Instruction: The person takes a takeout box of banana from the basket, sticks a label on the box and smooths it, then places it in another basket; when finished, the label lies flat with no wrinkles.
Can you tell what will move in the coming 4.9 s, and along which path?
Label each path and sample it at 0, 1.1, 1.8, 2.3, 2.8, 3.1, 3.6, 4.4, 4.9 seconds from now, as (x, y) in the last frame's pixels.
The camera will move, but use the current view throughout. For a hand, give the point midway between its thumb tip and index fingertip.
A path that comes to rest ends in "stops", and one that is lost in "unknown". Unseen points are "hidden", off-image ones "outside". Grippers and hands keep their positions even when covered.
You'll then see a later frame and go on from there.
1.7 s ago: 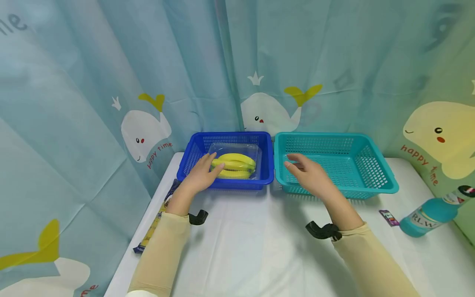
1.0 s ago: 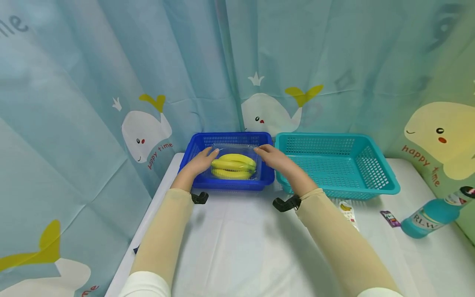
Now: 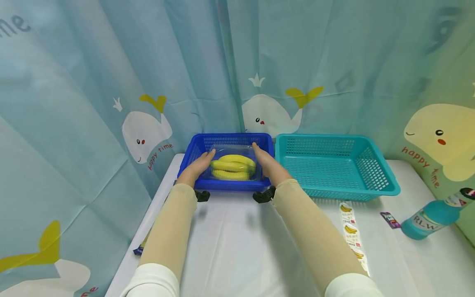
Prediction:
clear plastic box of bananas: (233, 164) (232, 164) (233, 155) (239, 153) (251, 159) (259, 167) (271, 187) (272, 219) (272, 219)
right hand: (264, 146) (263, 147) (266, 139) (276, 136) (291, 137) (303, 143) (316, 163) (309, 192) (308, 194)

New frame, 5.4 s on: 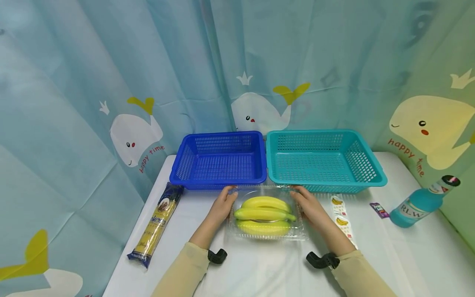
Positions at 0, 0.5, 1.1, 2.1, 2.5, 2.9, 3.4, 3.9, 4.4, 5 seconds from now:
left hand: (246, 189) (245, 189) (245, 189) (263, 200) (307, 226) (345, 268) (355, 273) stops
right hand: (300, 189) (299, 188) (300, 188) (315, 191) (327, 193) (339, 196) (348, 202) (348, 209) (344, 210) (344, 208)

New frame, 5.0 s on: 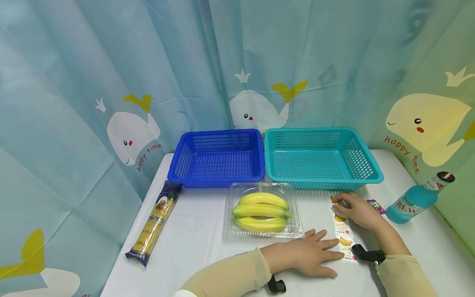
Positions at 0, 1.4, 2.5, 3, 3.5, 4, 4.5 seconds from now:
left hand: (350, 266) (350, 266) (350, 266) (350, 266) (349, 266) (348, 271) (302, 222)
right hand: (341, 205) (350, 194) (349, 194) (346, 197) stops

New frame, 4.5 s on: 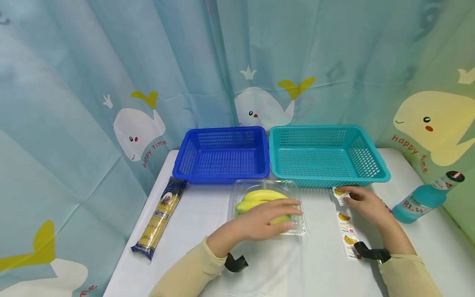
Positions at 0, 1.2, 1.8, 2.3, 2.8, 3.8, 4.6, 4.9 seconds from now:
white banana label sticker: (341, 196) (332, 193) (314, 185) (294, 185) (276, 188) (266, 196) stops
left hand: (307, 219) (238, 184) (242, 185) stops
right hand: (349, 194) (340, 192) (322, 184) (302, 184) (284, 189) (274, 197) (271, 199) (270, 199)

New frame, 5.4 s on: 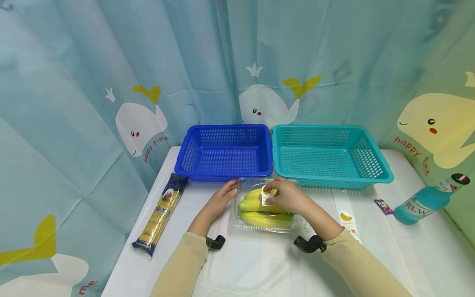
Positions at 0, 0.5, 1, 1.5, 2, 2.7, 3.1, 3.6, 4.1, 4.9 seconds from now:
left hand: (247, 184) (247, 185) (247, 184) (247, 184) (247, 184) (247, 185) (247, 184) (258, 193) (266, 200) (268, 204)
right hand: (274, 197) (281, 196) (282, 197) (280, 198) (277, 198) (276, 199) (277, 198) (279, 196) (283, 200) (283, 202)

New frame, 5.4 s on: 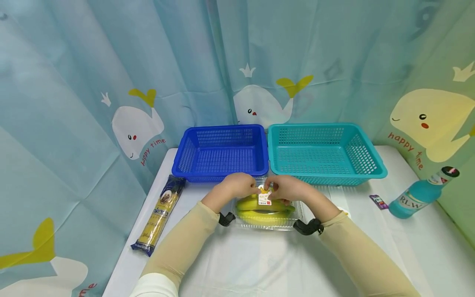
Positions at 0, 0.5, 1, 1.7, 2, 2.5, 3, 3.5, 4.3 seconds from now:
left hand: (264, 193) (263, 191) (263, 189) (244, 182) (239, 185) (240, 183) (242, 184) (243, 185) (246, 187)
right hand: (276, 196) (273, 192) (274, 188) (296, 183) (309, 184) stops

